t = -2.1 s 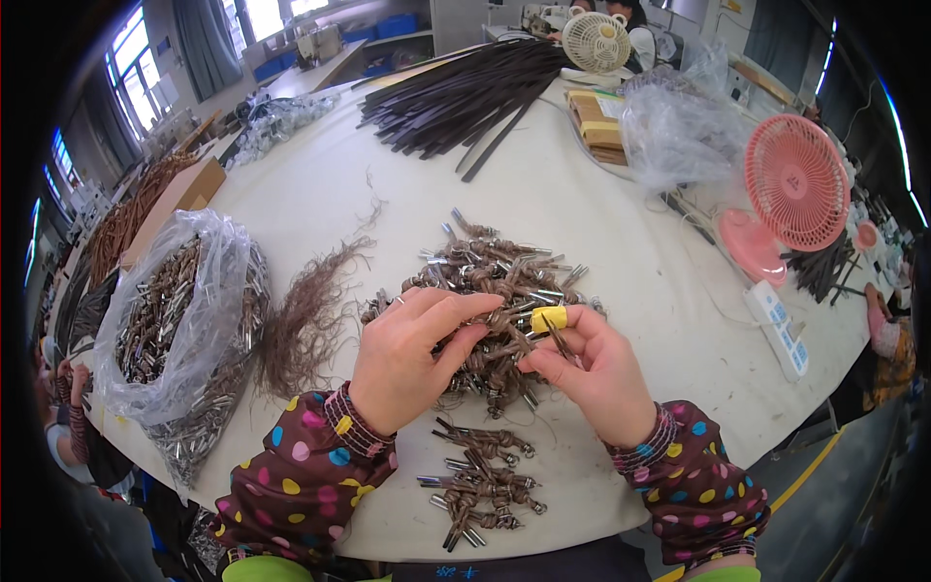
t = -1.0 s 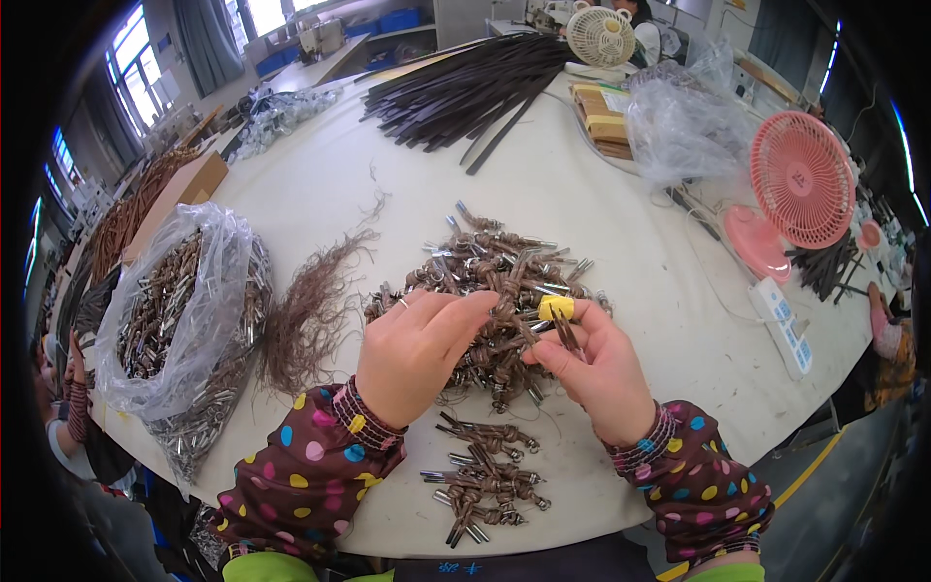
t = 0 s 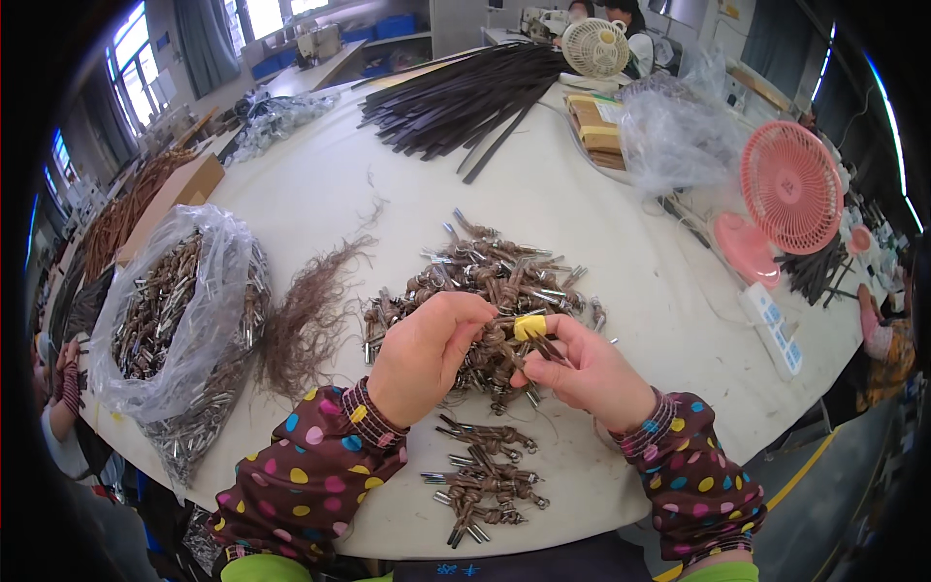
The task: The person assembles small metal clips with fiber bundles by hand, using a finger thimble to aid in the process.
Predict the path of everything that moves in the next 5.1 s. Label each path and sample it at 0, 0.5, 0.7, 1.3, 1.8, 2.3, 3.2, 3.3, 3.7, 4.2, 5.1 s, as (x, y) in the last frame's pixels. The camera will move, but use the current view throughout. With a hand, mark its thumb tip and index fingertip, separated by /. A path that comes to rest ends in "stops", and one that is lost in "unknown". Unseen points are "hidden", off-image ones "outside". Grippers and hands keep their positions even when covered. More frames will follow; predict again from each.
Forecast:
small metal thread snips: (550, 351) (527, 334) (520, 335) (537, 348) (554, 356) (551, 351) (553, 348) (557, 348) (514, 338) (527, 333) (547, 327)
left hand: (468, 320)/(476, 316) (474, 339)/(490, 322) (473, 348)/(491, 328) (467, 320)/(475, 313) (497, 328)/(510, 319) (498, 351)/(513, 311) (477, 343)/(474, 333) (477, 340)/(474, 333) (483, 343)/(480, 331) (481, 355)/(486, 339) (475, 345)/(495, 317)
right hand: (526, 359)/(517, 333) (519, 350)/(549, 330) (522, 351)/(548, 334) (509, 368)/(502, 335) (518, 360)/(536, 316) (532, 370)/(525, 313) (525, 353)/(543, 308) (533, 349)/(555, 303) (520, 356)/(544, 338) (537, 349)/(540, 353) (520, 341)/(517, 328)

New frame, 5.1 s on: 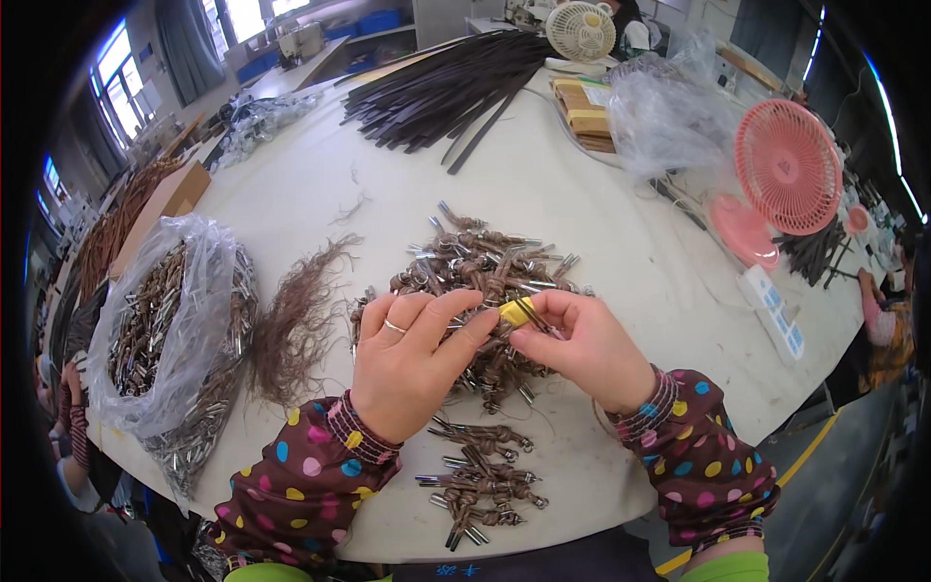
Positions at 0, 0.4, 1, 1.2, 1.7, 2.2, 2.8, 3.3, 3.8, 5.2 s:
small metal thread snips: (538, 320) (539, 328) (552, 331) (542, 340) (534, 346) (527, 352) (520, 433) (534, 344) (533, 298) (541, 368)
knotted brown cord with metal clip: (496, 326) (505, 341) (505, 342) (495, 341) (489, 349) (475, 341) (471, 433) (474, 449) hidden hidden
left hand: (464, 343)/(482, 313) (470, 355)/(487, 340) (478, 347)/(475, 337) (473, 347)/(470, 339) (478, 352)/(472, 346) (459, 318)/(456, 313) (482, 365)/(496, 331) (464, 374)/(453, 352) (485, 351)/(469, 311) (471, 379)/(475, 353)
right hand: (510, 337)/(507, 323) (511, 346)/(504, 337) (532, 330)/(532, 311) (520, 353)/(545, 311) (519, 352)/(530, 344) (507, 374)/(517, 334) (501, 457)/(505, 415) (525, 346)/(503, 306) (522, 306)/(515, 250) (509, 374)/(520, 367)

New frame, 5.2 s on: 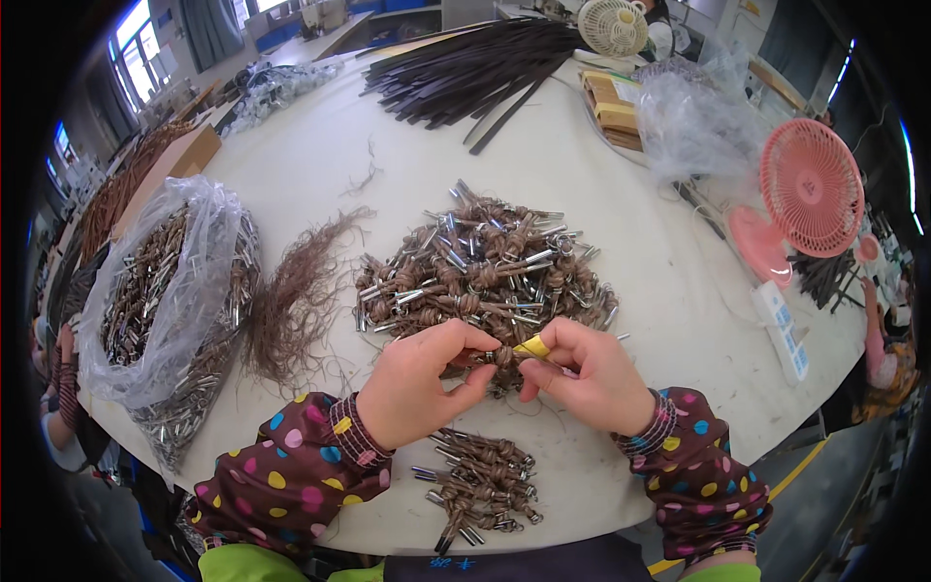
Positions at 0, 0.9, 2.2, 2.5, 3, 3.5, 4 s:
small metal thread snips: (556, 365) (543, 358) (573, 328) (569, 336) (566, 326) (555, 351) (582, 332)
knotted brown cord with metal clip: (502, 355) (504, 334) (516, 313) (524, 318) (515, 327) (517, 334) (541, 346)
left hand: (482, 370)/(489, 343) (517, 356)/(501, 309) (527, 340)/(497, 291) (497, 321)/(495, 305) (487, 325)/(482, 307) (492, 329)/(488, 318) (515, 349)/(523, 343)
right hand: (522, 368)/(534, 362) (522, 364)/(539, 344) (537, 324)/(541, 324) (537, 333)/(552, 329) (539, 330)/(531, 335) (522, 358)/(531, 330) (560, 344)/(557, 320)

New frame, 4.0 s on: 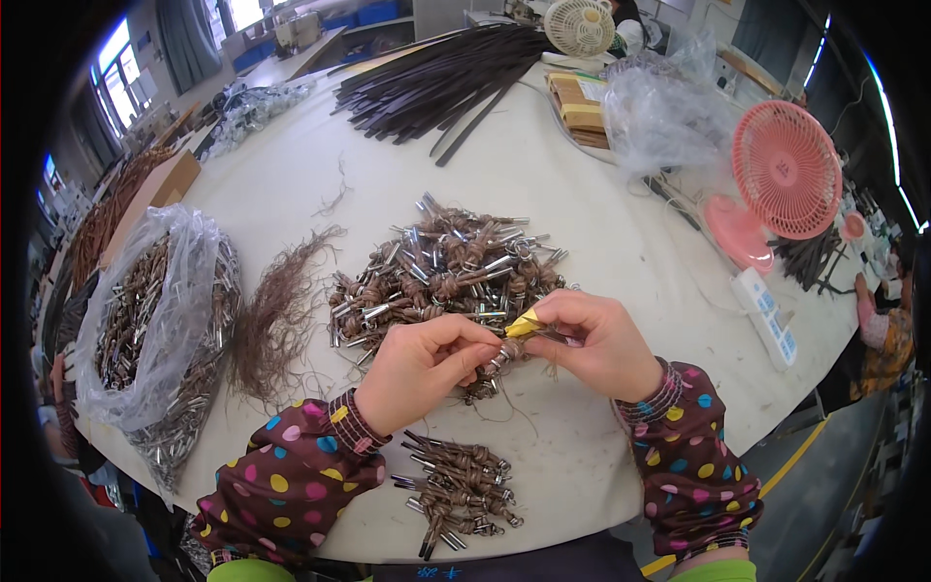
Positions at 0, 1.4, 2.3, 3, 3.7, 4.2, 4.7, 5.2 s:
small metal thread snips: (547, 335) (538, 337) (526, 343) (540, 329) (493, 326) (483, 334) (540, 321) (539, 330)
knotted brown cord with metal clip: (508, 351) (499, 347) (496, 326) (485, 325) (474, 327) (474, 334) (498, 307) (494, 325)
left hand: (482, 356)/(490, 349) (471, 349)/(479, 339) (482, 345)/(475, 315) (454, 317)/(456, 311) (452, 330)/(459, 317) (456, 340)/(463, 325) (465, 331)/(455, 294) (465, 329)/(470, 312)
right hand: (526, 348)/(521, 325) (523, 350)/(525, 325) (520, 354)/(530, 329) (500, 337)/(508, 336) (502, 337)/(527, 321) (513, 337)/(522, 337) (516, 330)/(523, 310) (501, 340)/(505, 342)

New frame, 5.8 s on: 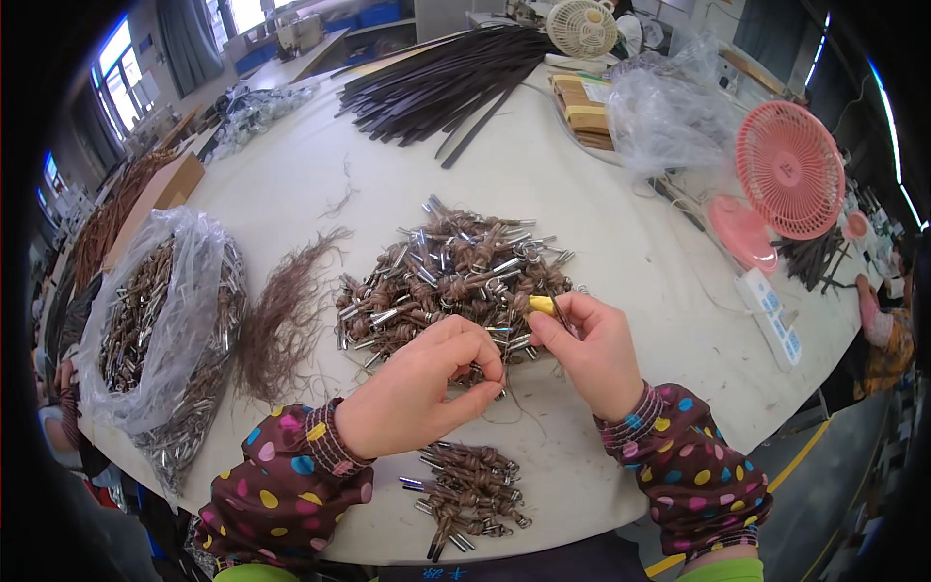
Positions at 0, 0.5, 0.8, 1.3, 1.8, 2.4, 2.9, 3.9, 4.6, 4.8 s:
small metal thread snips: (564, 320) (548, 332) (534, 338) (554, 329) (515, 341) (511, 344) (537, 347) (554, 345) (549, 353) (549, 353)
knotted brown cord with metal clip: (529, 310) (499, 314) (491, 331) (488, 344) (489, 348) (491, 346) (494, 343) (511, 352) stops
left hand: (493, 391)/(489, 371) (474, 328)/(470, 299) (461, 319)/(471, 306) (467, 329)/(467, 325) (464, 353)/(479, 337) (470, 355)/(485, 339) (467, 324)/(466, 312) (441, 312)/(450, 314) (487, 352)/(493, 338) (480, 347)/(487, 338)
right hand: (531, 317)/(529, 316) (514, 332)/(516, 332) (506, 345)/(498, 346) (516, 338)/(539, 326) (508, 353)/(535, 336) (508, 359)/(532, 339) (504, 373)/(505, 340) (531, 363)/(536, 329) (520, 365)/(529, 337) (520, 361)/(528, 336)

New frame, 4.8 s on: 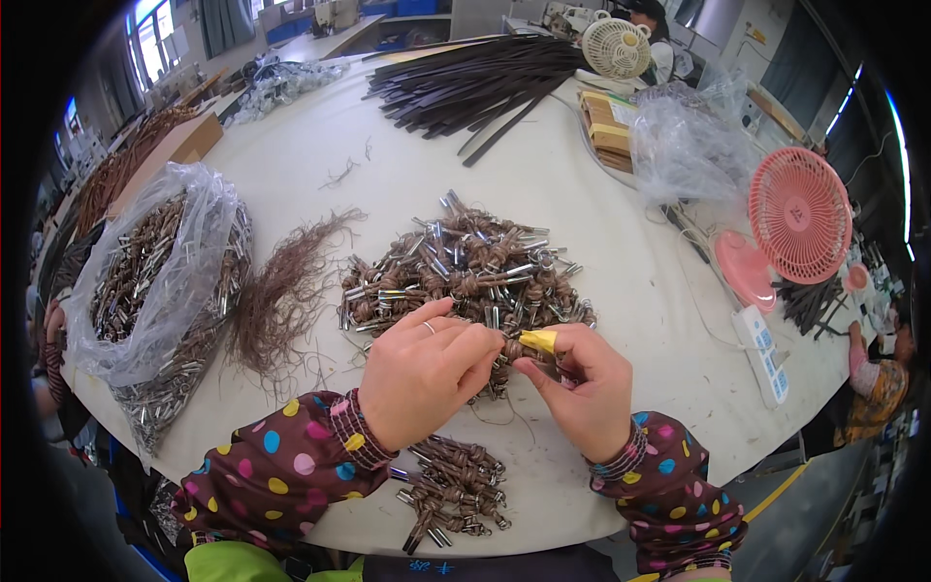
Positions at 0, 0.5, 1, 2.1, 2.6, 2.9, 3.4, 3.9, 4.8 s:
small metal thread snips: (550, 361) (545, 346) (511, 347) (541, 351) (549, 353) (547, 359) (543, 355) (512, 348) (547, 350)
knotted brown cord with metal clip: (511, 349) (501, 345) (497, 351) (502, 343) (507, 352) (506, 356) (501, 353) (493, 356) (502, 343)
left hand: (483, 346)/(492, 338) (476, 345)/(477, 336) (484, 352)/(480, 346) (473, 338)/(471, 331) (477, 365)/(499, 335) (471, 369)/(493, 346) (473, 347)/(478, 341) (474, 351)/(481, 346) (446, 300)/(446, 293)
right hand: (520, 364)/(532, 341) (521, 366)/(551, 339) (523, 363)/(542, 349) (515, 364)/(527, 344) (513, 361)/(519, 364) (514, 364)/(517, 363) (512, 361)/(523, 337) (520, 364)/(544, 349) (519, 367)/(529, 344)

